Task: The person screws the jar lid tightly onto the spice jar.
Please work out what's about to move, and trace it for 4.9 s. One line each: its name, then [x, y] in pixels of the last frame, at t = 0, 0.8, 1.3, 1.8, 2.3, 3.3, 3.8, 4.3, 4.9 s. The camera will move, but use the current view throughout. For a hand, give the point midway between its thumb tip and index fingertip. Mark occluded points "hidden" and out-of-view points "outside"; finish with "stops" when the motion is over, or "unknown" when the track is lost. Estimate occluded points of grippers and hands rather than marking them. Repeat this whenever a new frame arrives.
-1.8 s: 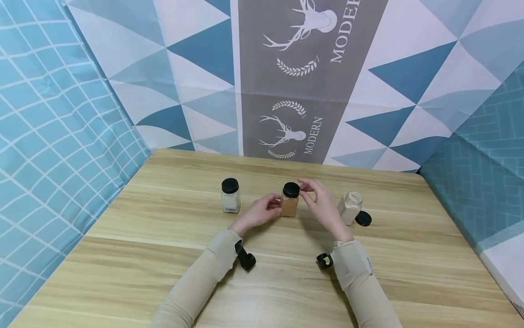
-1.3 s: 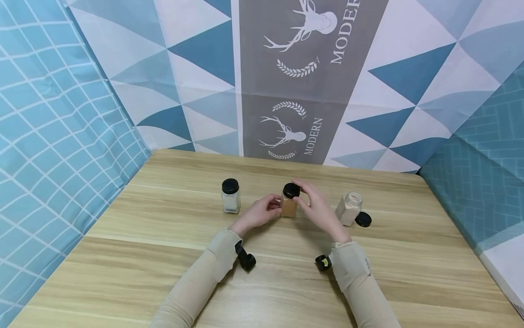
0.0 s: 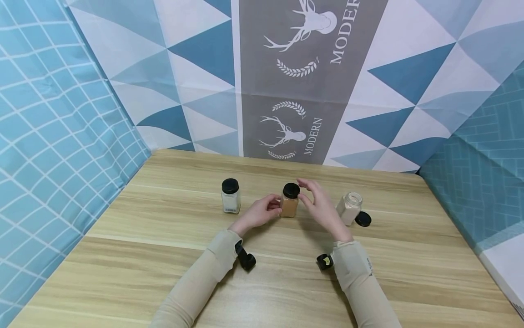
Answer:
left hand: [278, 205] [279, 205] [279, 204] [279, 205] [277, 192] [312, 200] [329, 209] [336, 212] [338, 213]
right hand: [293, 187] [290, 189] [289, 191] [290, 193] [301, 192] [341, 195] [357, 202] [359, 215] [360, 222]

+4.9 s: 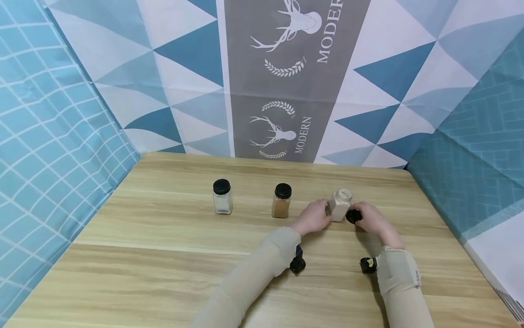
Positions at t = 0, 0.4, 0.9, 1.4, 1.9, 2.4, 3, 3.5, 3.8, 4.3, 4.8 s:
black jar lid: [354, 215] [355, 211] [359, 199] [350, 190] [344, 194] stops
right hand: [351, 218] [353, 209] [358, 197] [350, 190] [342, 194] stops

